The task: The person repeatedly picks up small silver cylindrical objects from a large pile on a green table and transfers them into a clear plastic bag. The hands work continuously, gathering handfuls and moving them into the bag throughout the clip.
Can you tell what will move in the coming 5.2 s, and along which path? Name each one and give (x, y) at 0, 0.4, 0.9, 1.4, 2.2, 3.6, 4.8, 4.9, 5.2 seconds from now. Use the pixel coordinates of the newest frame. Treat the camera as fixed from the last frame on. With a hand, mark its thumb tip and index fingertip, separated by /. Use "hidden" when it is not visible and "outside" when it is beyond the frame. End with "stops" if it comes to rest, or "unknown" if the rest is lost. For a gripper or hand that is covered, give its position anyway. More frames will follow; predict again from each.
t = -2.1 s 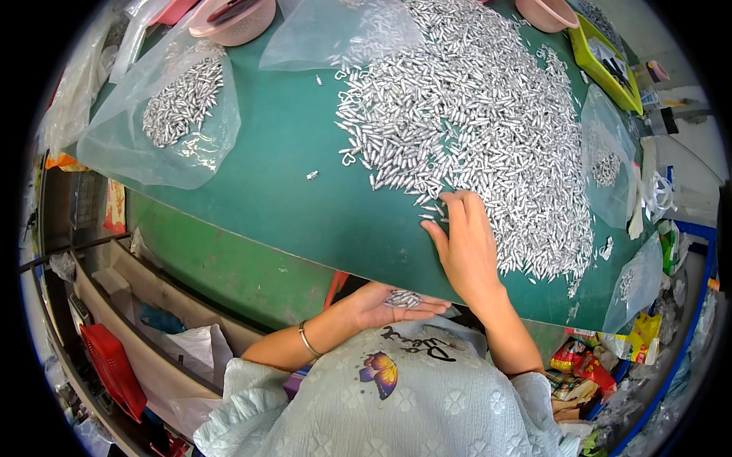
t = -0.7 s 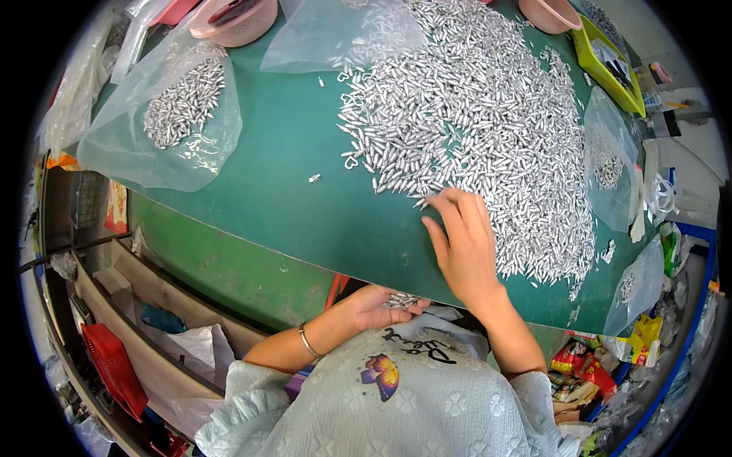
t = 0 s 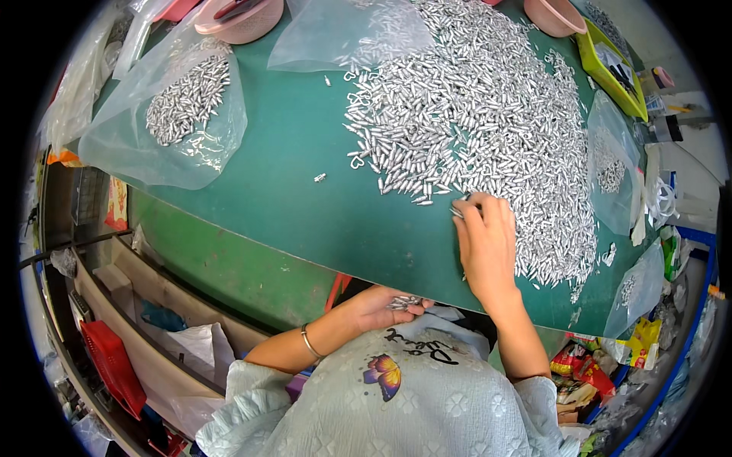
first handful of silver beads: (405, 302) (401, 297) (387, 294) (180, 138) hidden hidden hidden hidden hidden
left hand: (418, 282)/(429, 290) (409, 273)/(426, 285) (396, 274)/(413, 286) (177, 123)/(187, 108) (385, 257)/(420, 279) (363, 251)/(397, 265) (361, 242)/(404, 262) (366, 240)/(414, 266) (369, 242)/(416, 268)
right hand: (457, 222)/(460, 204) (427, 216)/(434, 189) (421, 223)/(426, 206) (422, 226)/(427, 200) (417, 251)/(418, 229) (354, 272)/(353, 256) (387, 284)/(383, 267) (418, 229)/(424, 213) (450, 223)/(458, 205)

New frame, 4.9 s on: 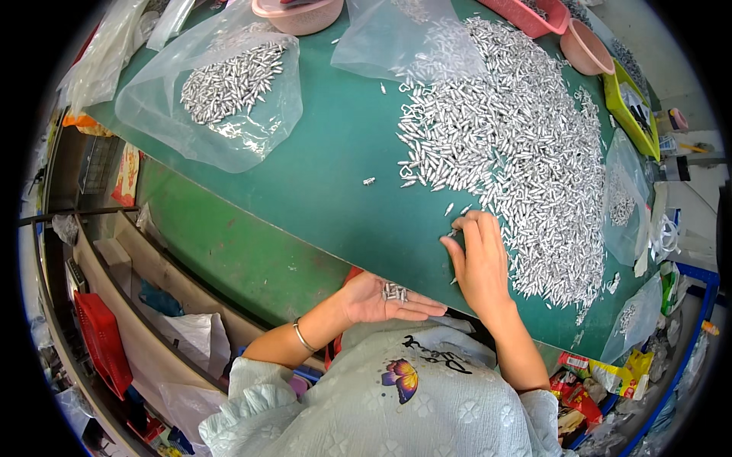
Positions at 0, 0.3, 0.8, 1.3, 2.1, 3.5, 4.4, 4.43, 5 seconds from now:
left hand: (394, 248)/(438, 278) (397, 250)/(440, 279) (396, 251)/(440, 279) (390, 250)/(431, 271) (393, 250)/(436, 276) (401, 252)/(444, 281) (390, 258)/(425, 277) (387, 258)/(421, 276) (397, 257)/(433, 282)
right hand: (449, 243)/(458, 228) (479, 240)/(490, 224) (435, 234)/(440, 221) (410, 296)/(407, 281) (422, 283)/(425, 254) (423, 226)/(438, 197) (388, 282)/(386, 263) (390, 292)/(385, 275) (426, 271)/(427, 255)

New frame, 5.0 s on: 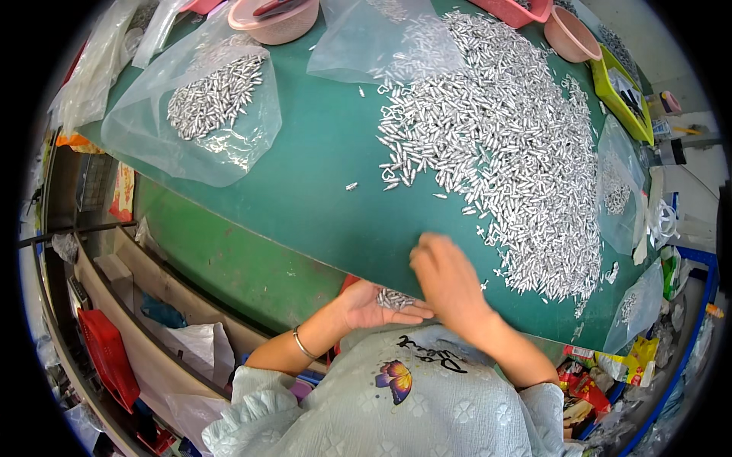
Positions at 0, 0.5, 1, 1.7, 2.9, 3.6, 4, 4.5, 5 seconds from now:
second handful of silver beads: (393, 299) (376, 300) hidden hidden hidden hidden hidden hidden hidden
silver heart-shaped charm: (389, 176) (389, 176) (389, 176) hidden hidden (406, 206) (374, 160) stops
small ridged silver charm: (351, 186) (351, 186) (351, 186) (351, 186) (351, 186) (351, 186) (357, 186) (365, 185) (369, 192)
left hand: (389, 259)/(426, 282) (389, 279)/(407, 292) (194, 85)/(199, 83) (390, 228)/(428, 192) (411, 238)/(415, 220) (402, 218)/(405, 206) (375, 181)/(375, 163) (362, 190)/(365, 178) (355, 188)/(358, 175)
right hand: (417, 272)/(416, 256) (453, 217)/(465, 183) (451, 228)/(464, 189) (448, 270)/(450, 238) (468, 248)/(475, 236) (439, 248)/(448, 210) (435, 253)/(440, 213) (438, 252)/(450, 210) (438, 252)/(444, 219)

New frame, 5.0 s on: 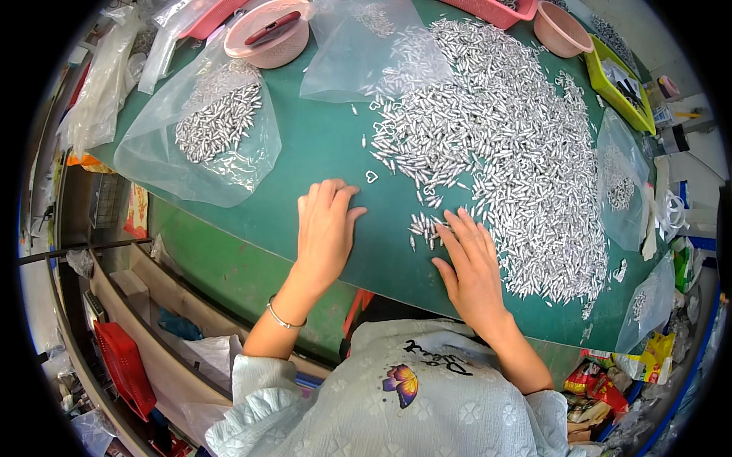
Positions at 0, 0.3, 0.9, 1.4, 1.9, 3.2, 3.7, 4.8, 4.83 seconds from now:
small ridged silver charm: (366, 206) (369, 210) (375, 220) (347, 164) stops
left hand: (353, 203)/(355, 191) (358, 184)/(362, 176) (354, 202)/(368, 188) (382, 222)/(395, 217) (414, 297)/(439, 317) (407, 271)/(446, 306) stops
right hand: (438, 260)/(441, 228) (429, 261)/(432, 226) (451, 262)/(457, 231) (436, 255)/(444, 224) (433, 279)/(432, 258) (405, 262)/(409, 244) (413, 248)/(416, 221) (448, 226)/(456, 207) (445, 227)/(452, 208)

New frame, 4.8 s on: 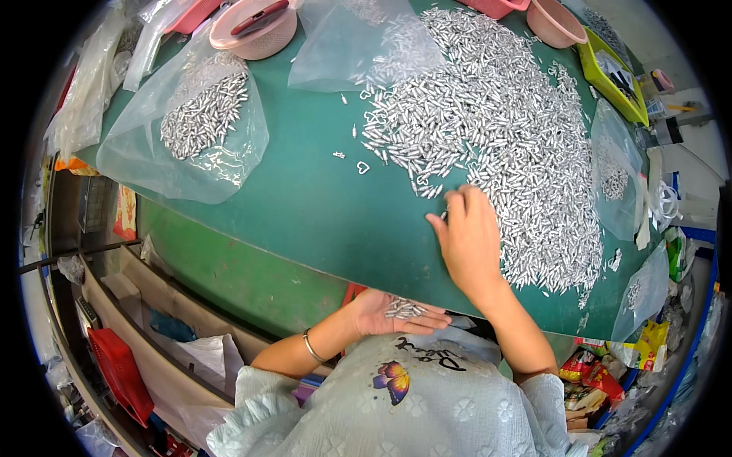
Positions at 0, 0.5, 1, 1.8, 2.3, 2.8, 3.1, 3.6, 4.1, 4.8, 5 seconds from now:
third handful of silver beads: (404, 308) (395, 308) (402, 307) (403, 309) (404, 307) (403, 309) (404, 310) (405, 309) (381, 304) stops
left hand: (403, 265)/(442, 302) (392, 265)/(427, 283) (399, 262)/(440, 295) (407, 270)/(439, 305) (404, 264)/(441, 285) (404, 268)/(440, 290) (406, 269)/(440, 291) (404, 266)/(443, 289) (376, 260)/(415, 277) (381, 262)/(422, 279) (385, 264)/(421, 286)
right hand: (439, 219)/(447, 199) (407, 328)/(405, 313) (418, 273)/(419, 250) (461, 257)/(467, 240) (425, 291)/(430, 268) (446, 247)/(453, 225) (447, 233)/(453, 204) (461, 241)/(469, 210) (397, 296)/(399, 265) (406, 285)/(404, 270) (429, 207)/(437, 184)

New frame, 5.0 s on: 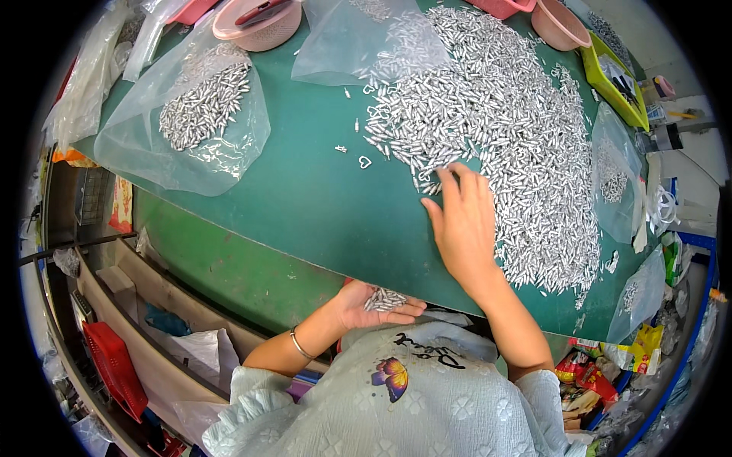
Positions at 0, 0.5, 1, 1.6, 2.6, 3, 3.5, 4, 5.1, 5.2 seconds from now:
third handful of silver beads: (384, 299) (384, 299) (383, 298) (383, 298) (386, 298) (382, 301) (279, 249) hidden hidden hidden
left hand: (384, 260)/(420, 283) (386, 260)/(422, 282) (382, 258)/(421, 279) (384, 256)/(425, 279) (384, 257)/(423, 280) (386, 266)/(418, 279) (280, 214)/(305, 210) (293, 120)/(273, 98) (387, 250)/(418, 224) (376, 217)/(392, 183)
right hand: (431, 203)/(439, 181) (416, 236)/(414, 216) (377, 229)/(373, 199) (441, 209)/(447, 185) (393, 203)/(387, 184) (408, 304)/(402, 284) (485, 214)/(484, 205) (476, 156)/(481, 131) (468, 256)/(469, 224) (465, 236)/(466, 207)

